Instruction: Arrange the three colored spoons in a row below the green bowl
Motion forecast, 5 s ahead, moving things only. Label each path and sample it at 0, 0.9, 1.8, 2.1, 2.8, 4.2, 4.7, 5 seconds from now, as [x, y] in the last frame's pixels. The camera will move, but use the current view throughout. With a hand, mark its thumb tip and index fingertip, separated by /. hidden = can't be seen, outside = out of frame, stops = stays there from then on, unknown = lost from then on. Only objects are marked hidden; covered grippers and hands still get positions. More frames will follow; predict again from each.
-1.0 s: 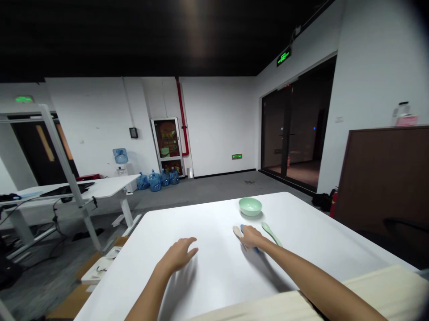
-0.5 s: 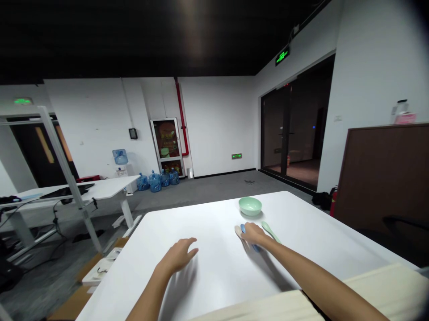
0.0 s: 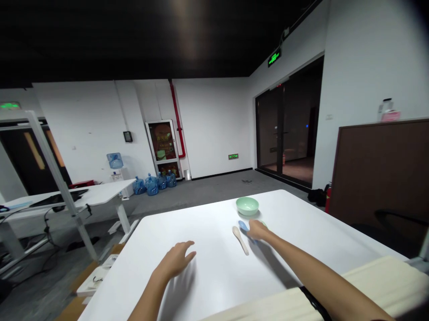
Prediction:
blue spoon: [247, 232] [283, 222] [284, 222] [286, 224] stops
beige spoon: [240, 240] [240, 240] [240, 240] [240, 240] [240, 240] [240, 212] [249, 207] [249, 209]
right hand: [249, 234]/[251, 232] [285, 226]/[288, 226] [286, 224]/[288, 225] [268, 209]/[273, 210] [252, 233]/[254, 218] [242, 218]/[246, 220] [247, 205]/[253, 205] [250, 209]/[254, 207]

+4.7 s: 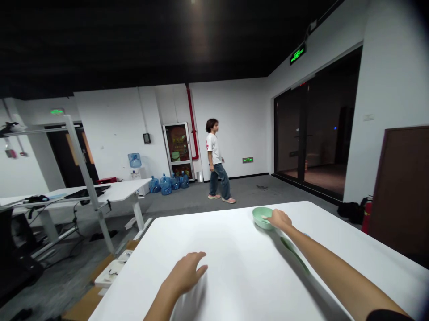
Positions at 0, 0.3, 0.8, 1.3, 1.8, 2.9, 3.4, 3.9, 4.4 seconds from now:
beige spoon: [267, 219] [268, 221] [271, 223] [271, 223] [271, 223] [265, 214] [277, 232] [282, 244] [286, 254]
right hand: [265, 217]/[272, 216] [268, 221]/[273, 219] [272, 219]/[278, 220] [282, 249]/[284, 233] [282, 245]/[284, 236] [267, 217]/[272, 217] [283, 245]/[287, 250] unknown

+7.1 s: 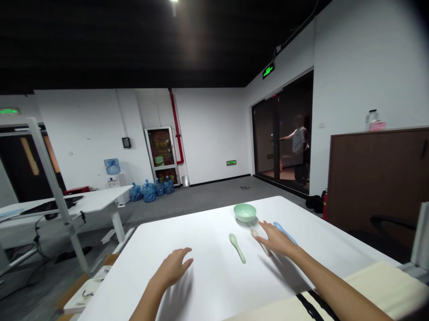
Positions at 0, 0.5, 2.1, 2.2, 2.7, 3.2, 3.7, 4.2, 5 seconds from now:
beige spoon: [258, 238] [258, 238] [246, 213] [246, 216] [248, 216] [248, 216] [248, 216] [247, 215] [255, 205]
right hand: [257, 237]/[259, 222] [258, 235]/[258, 225] [245, 213]/[252, 214] [245, 214]/[251, 214] [246, 211]/[252, 217] [252, 235]/[254, 222] [253, 238]/[254, 227] [246, 212]/[251, 213] [257, 207]/[262, 212]

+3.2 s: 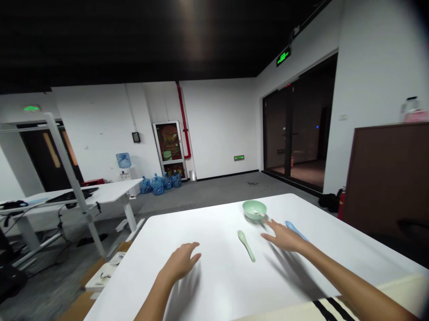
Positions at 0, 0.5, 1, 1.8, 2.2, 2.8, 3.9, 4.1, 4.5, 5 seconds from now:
blue spoon: [296, 231] [296, 231] [296, 231] [296, 231] [296, 231] [296, 231] [294, 225] [282, 227] [270, 237] [270, 237]
beige spoon: [259, 215] [259, 215] [257, 212] [266, 202] [284, 219] [288, 229] stops
right hand: [263, 234]/[265, 220] [264, 237]/[265, 226] [256, 209]/[261, 211] [268, 205]/[273, 210] [287, 224]/[290, 226] [293, 237]/[292, 235] [297, 231]/[298, 229] [286, 234]/[287, 232] [275, 243]/[276, 241] [274, 245]/[275, 242]

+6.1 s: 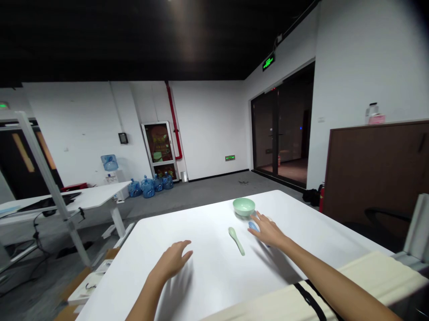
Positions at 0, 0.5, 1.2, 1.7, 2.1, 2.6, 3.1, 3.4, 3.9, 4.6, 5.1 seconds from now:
beige spoon: [271, 220] [272, 222] [274, 224] [253, 203] [245, 208] [246, 209] [248, 211] [248, 211] [248, 211] [243, 210] [239, 203]
right hand: [250, 229]/[251, 216] [258, 215]/[259, 213] [280, 232]/[281, 231] [259, 209]/[262, 211] [246, 208]/[250, 206] [248, 207]/[250, 208] [257, 218]/[259, 211] [259, 226]/[261, 216] [259, 222]/[261, 217] [244, 210]/[248, 207] [242, 205]/[246, 207]

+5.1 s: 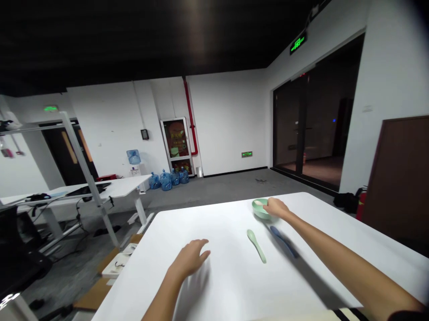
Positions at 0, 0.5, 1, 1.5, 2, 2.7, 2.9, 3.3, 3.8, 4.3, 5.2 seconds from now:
beige spoon: [261, 205] [263, 229] [265, 239] [268, 243] [272, 247] stops
green spoon: [256, 245] [256, 245] [256, 245] [256, 245] [255, 240] [271, 223] [290, 225] [301, 233] [303, 236] hidden hidden
right hand: [264, 207]/[268, 209] [263, 236]/[268, 241] [268, 246]/[268, 245] [270, 249]/[268, 246] [259, 246]/[258, 238] [277, 231]/[280, 233] [297, 232]/[298, 232] [309, 241]/[308, 238] [308, 239]/[308, 238] [270, 223]/[272, 213] [269, 227]/[272, 225]

